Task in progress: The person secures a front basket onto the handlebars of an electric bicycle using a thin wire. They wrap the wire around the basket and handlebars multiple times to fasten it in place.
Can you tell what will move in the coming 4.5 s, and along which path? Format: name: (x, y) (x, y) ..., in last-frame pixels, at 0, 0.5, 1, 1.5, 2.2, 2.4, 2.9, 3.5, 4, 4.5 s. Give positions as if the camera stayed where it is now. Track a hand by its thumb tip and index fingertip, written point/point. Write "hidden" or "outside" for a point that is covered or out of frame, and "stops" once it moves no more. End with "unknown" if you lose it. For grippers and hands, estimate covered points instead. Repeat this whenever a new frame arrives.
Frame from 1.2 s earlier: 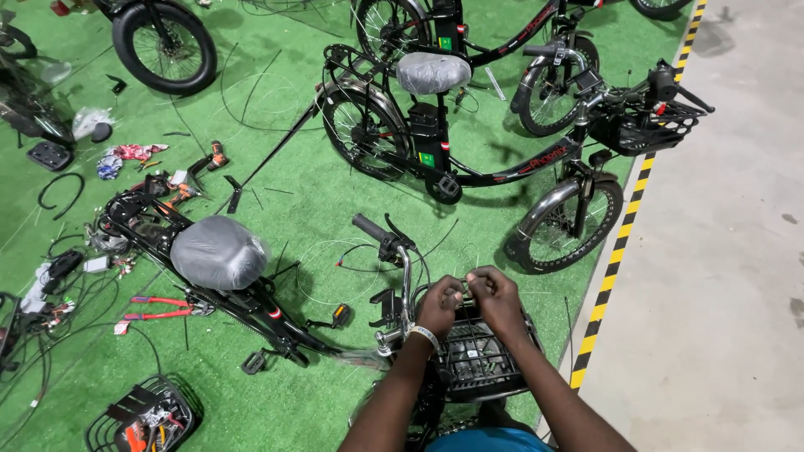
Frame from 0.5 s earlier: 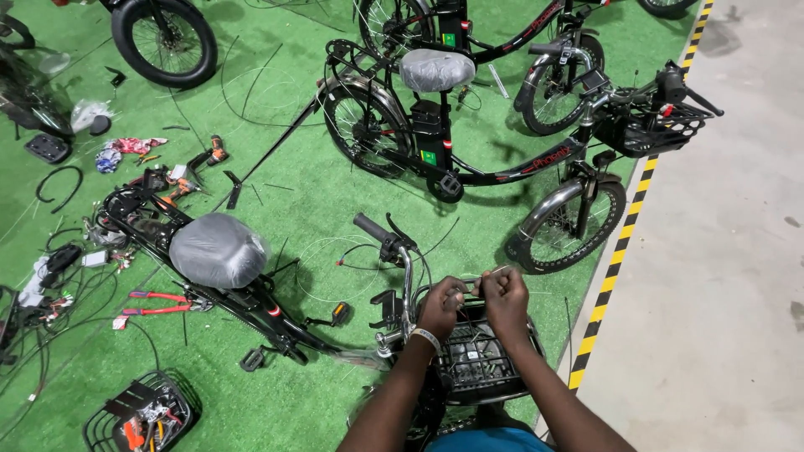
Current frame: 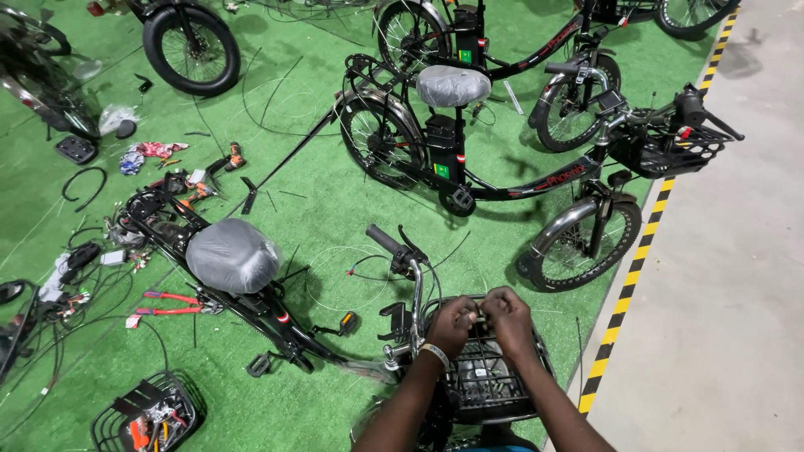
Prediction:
thin metal wire: (479, 303) (486, 295) (481, 303) (477, 311) (479, 328) (483, 328) (472, 324) (480, 340) (495, 348) (489, 354)
left hand: (471, 313)/(475, 315) (467, 311)/(474, 312) (468, 311)/(476, 308) (454, 311)/(462, 307) (451, 337)/(465, 328) (419, 337)/(422, 331) (435, 350)/(437, 346) (474, 342)/(476, 340) (475, 357)/(475, 356) (474, 355)/(472, 352)
right hand: (486, 302)/(489, 301) (507, 289)/(499, 292) (475, 309)/(479, 302) (495, 319)/(490, 314) (497, 339)/(488, 333) (501, 336)/(492, 326) (484, 325)/(488, 296) (489, 343)/(483, 336) (504, 353)/(496, 349) (505, 365)/(494, 367)

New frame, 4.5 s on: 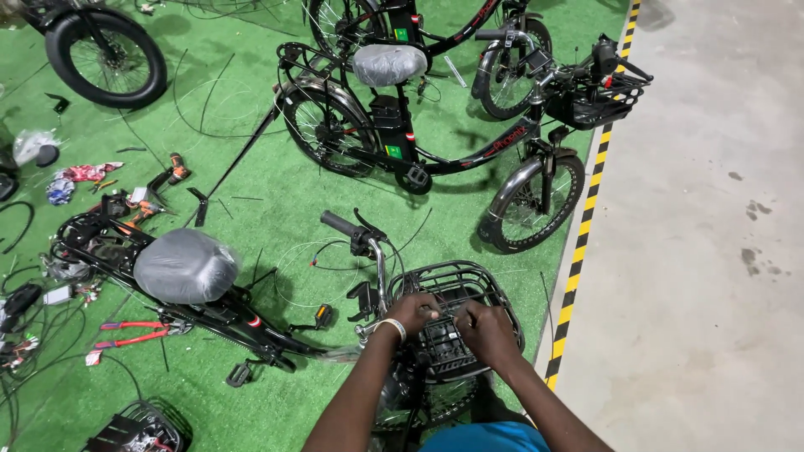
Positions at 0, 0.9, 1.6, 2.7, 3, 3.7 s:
thin metal wire: (451, 313) (448, 312) (449, 313) (432, 333) (426, 339) (414, 376)
black handlebar grip: (386, 394) (386, 394) (386, 394) (386, 394) (385, 396) (399, 381)
left hand: (438, 317)/(437, 315) (440, 315)/(439, 313) (441, 316)/(440, 315) (388, 340)/(404, 332) (360, 398)/(363, 385) outside/(361, 416)
right hand: (465, 318)/(456, 322) (461, 314)/(460, 322) (456, 311)/(461, 326) (441, 339)/(468, 332) (406, 380)/(422, 361) (360, 438)/(400, 405)

